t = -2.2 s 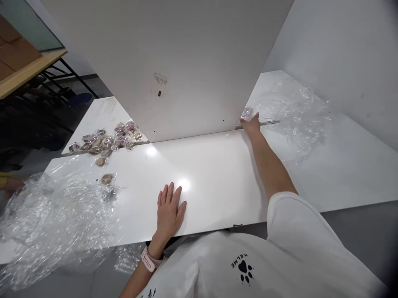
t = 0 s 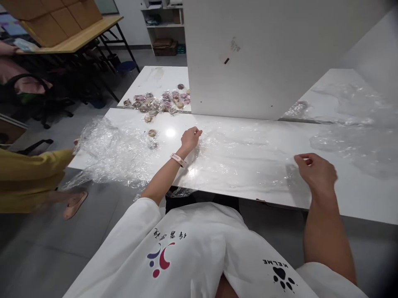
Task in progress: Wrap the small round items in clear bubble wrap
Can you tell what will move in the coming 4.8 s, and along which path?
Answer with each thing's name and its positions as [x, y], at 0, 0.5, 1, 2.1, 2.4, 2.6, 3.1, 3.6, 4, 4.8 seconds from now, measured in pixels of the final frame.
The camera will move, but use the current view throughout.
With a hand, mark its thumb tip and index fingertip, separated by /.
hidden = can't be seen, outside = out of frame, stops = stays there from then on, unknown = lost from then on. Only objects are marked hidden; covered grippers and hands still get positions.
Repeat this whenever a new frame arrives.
clear bubble wrap sheet: [246, 163] [225, 154] [225, 154] [227, 158] [223, 154] [223, 152] [219, 157] [220, 161] [214, 155] [222, 149]
small round tan items: [152, 132] [150, 125] [145, 116] [217, 167] [217, 167] [217, 167] [216, 160] [216, 166] [214, 156] [224, 149]
left hand: [200, 132]/[200, 136] [158, 136]/[155, 128] [157, 122]/[149, 116] [196, 187]/[195, 189] [201, 154]/[199, 156] [201, 153]/[201, 153] [207, 158]/[208, 152] [202, 168]/[205, 165] [200, 149]/[200, 147] [217, 146]/[219, 142]
right hand: [299, 154]/[297, 155] [226, 163]/[224, 155] [227, 162]/[224, 154] [233, 193]/[230, 195] [231, 160]/[233, 164] [229, 150]/[227, 148] [218, 159]/[215, 158] [228, 171]/[224, 167] [227, 149]/[227, 151] [240, 148]/[226, 152]

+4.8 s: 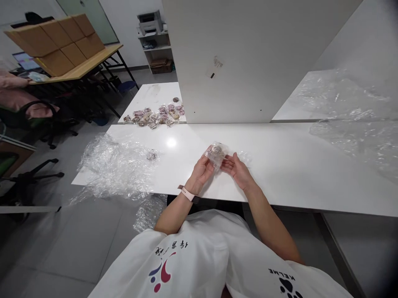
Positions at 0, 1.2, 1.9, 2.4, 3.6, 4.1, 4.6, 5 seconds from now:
clear bubble wrap sheet: [216, 155] [284, 111] stops
small round tan items: [216, 154] [285, 110] stops
clear bubble wrap sheet: [361, 145] [361, 145] [263, 165] [213, 170] [241, 161] [231, 171] stops
small round brownish items: hidden hidden hidden hidden hidden hidden [158, 118] [168, 137]
left hand: [212, 152]/[214, 148] [207, 171]/[207, 160] [210, 162]/[206, 154] [193, 172]/[191, 157] [176, 189]/[172, 193] [209, 172]/[211, 164] [171, 120]/[155, 110] [176, 139]/[176, 132]
right hand: [234, 152]/[222, 158] [290, 114]/[302, 109] [222, 181]/[218, 179] [231, 171]/[228, 165] [314, 148]/[323, 152] [228, 165]/[224, 159] [215, 164]/[212, 156] [215, 164]/[213, 156]

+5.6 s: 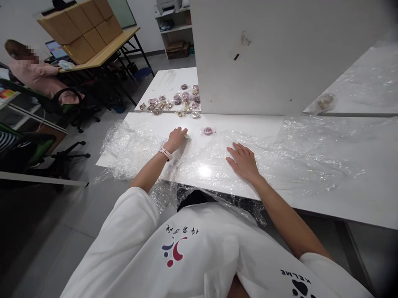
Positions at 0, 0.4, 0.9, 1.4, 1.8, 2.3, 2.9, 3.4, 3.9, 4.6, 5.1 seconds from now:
clear bubble wrap sheet: [243, 170] [243, 170] [247, 165] [243, 157] [239, 156] [234, 163] [232, 161] [232, 163] [238, 163] [249, 189] [300, 151]
small round brownish items: [185, 135] [227, 157] [228, 162] [228, 162] [229, 163] [228, 163] [228, 160] [227, 160] [237, 161] [249, 189] [300, 151]
left hand: [181, 136]/[186, 134] [237, 165]/[238, 156] [201, 193]/[209, 185] [205, 148]/[205, 145] [223, 171]/[230, 159] [223, 158]/[217, 150] [220, 152]/[218, 154] [210, 164]/[214, 154] [229, 160]/[231, 159] [245, 189]/[250, 184] [219, 175]/[219, 167]
right hand: [228, 158]/[227, 150] [241, 148]/[235, 143] [251, 211]/[243, 201] [257, 151]/[257, 153] [233, 173]/[230, 159] [235, 160]/[239, 155] [240, 156]/[240, 160] [240, 169]/[239, 163] [259, 170]/[252, 167] [252, 199]/[246, 184] [309, 143]/[308, 135]

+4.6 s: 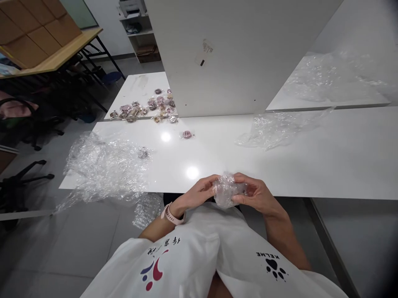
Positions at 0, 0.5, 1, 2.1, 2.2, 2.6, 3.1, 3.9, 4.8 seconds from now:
clear bubble wrap sheet: [228, 190] [266, 145] [280, 93] [275, 106] [275, 106] [275, 106] [275, 106] hidden hidden
small round brownish items: [228, 190] [265, 147] [280, 94] [275, 106] [275, 106] [275, 106] [275, 106] hidden hidden
small round pink item: [187, 134] [187, 134] [187, 134] [187, 134] [187, 134] [187, 134] [187, 134] [180, 126] hidden
clear bubble wrap sheet: [274, 130] [274, 130] [274, 130] [203, 165] [205, 166] [228, 181] [218, 173] [212, 170] [214, 181]
left hand: [224, 189]/[229, 183] [201, 179]/[201, 170] [191, 182]/[193, 170] [160, 154]/[161, 159] [158, 157]/[158, 162] [207, 188]/[205, 171] [174, 149]/[172, 153] [179, 126]/[180, 123] [174, 119]/[175, 115]
right hand: [232, 198]/[226, 184] [272, 139]/[271, 131] [272, 87]/[278, 83] [249, 172]/[247, 172] [261, 173]/[258, 172] [265, 166]/[264, 165] [269, 155]/[271, 160] [220, 152]/[215, 157] [213, 184]/[211, 177]

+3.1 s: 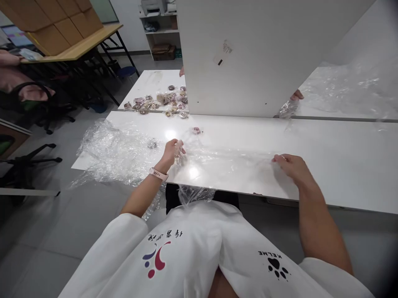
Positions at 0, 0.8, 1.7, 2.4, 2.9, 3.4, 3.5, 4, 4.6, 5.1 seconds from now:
small round pink item: [197, 130] [190, 121] hidden [194, 159] [215, 158] [199, 159] [199, 159] [199, 159] [200, 154] [200, 155]
clear bubble wrap sheet: [224, 168] [219, 164] [221, 174] [227, 159] [233, 156] [233, 156] [233, 156] [228, 152] [224, 151] [222, 155]
small round gold item: hidden hidden [182, 103] [197, 160] [218, 160] [217, 162] [217, 162] [217, 162] [216, 158] [220, 158]
left hand: [183, 141]/[181, 145] [189, 121]/[191, 118] [186, 113]/[188, 109] [197, 159]/[199, 158] [217, 160]/[217, 161] [201, 178]/[198, 149] [189, 189]/[192, 163] [196, 142]/[195, 145] [196, 154]/[201, 150] [196, 148]/[196, 144]
right hand: [276, 156]/[277, 161] [228, 147]/[222, 153] [219, 176]/[217, 170] [230, 121]/[237, 126] [229, 153]/[225, 148] [228, 172]/[226, 158] [222, 196]/[219, 176] [222, 150]/[222, 153] [221, 165]/[218, 156] [227, 152]/[227, 153]

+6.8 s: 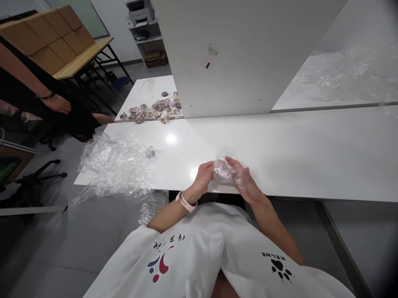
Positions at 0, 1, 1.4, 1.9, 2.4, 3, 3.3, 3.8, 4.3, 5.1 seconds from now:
small round pink item: [221, 170] [312, 105] [291, 103] [291, 103] [291, 103] [291, 118] [291, 108] [292, 84] hidden hidden
clear bubble wrap sheet: [226, 171] [316, 105] [292, 102] [292, 102] [292, 102] [292, 117] [292, 108] [292, 84] hidden hidden
small round gold item: [229, 173] [318, 105] [294, 102] [294, 102] [294, 102] [293, 117] [293, 107] [292, 84] hidden hidden
small round gold items: hidden [166, 114] [178, 127] [190, 137] [195, 143] [195, 142] [194, 142] [194, 143] [212, 144] [194, 115]
clear bubble wrap sheet: hidden hidden [343, 78] [351, 75] [344, 128] [264, 134] [264, 134] [246, 129] [233, 138] [220, 157]
left hand: [222, 163]/[222, 170] [176, 116]/[171, 110] [181, 128]/[179, 124] [195, 141]/[193, 136] [198, 142]/[196, 138] [196, 144]/[196, 139] [196, 144]/[196, 138] [196, 143]/[196, 139] [212, 143]/[211, 140] [201, 117]/[201, 114]
right hand: [240, 165]/[224, 158] [326, 99]/[325, 103] [337, 100]/[343, 98] [344, 95]/[340, 93] [287, 171]/[282, 169] [281, 121]/[298, 112] unknown

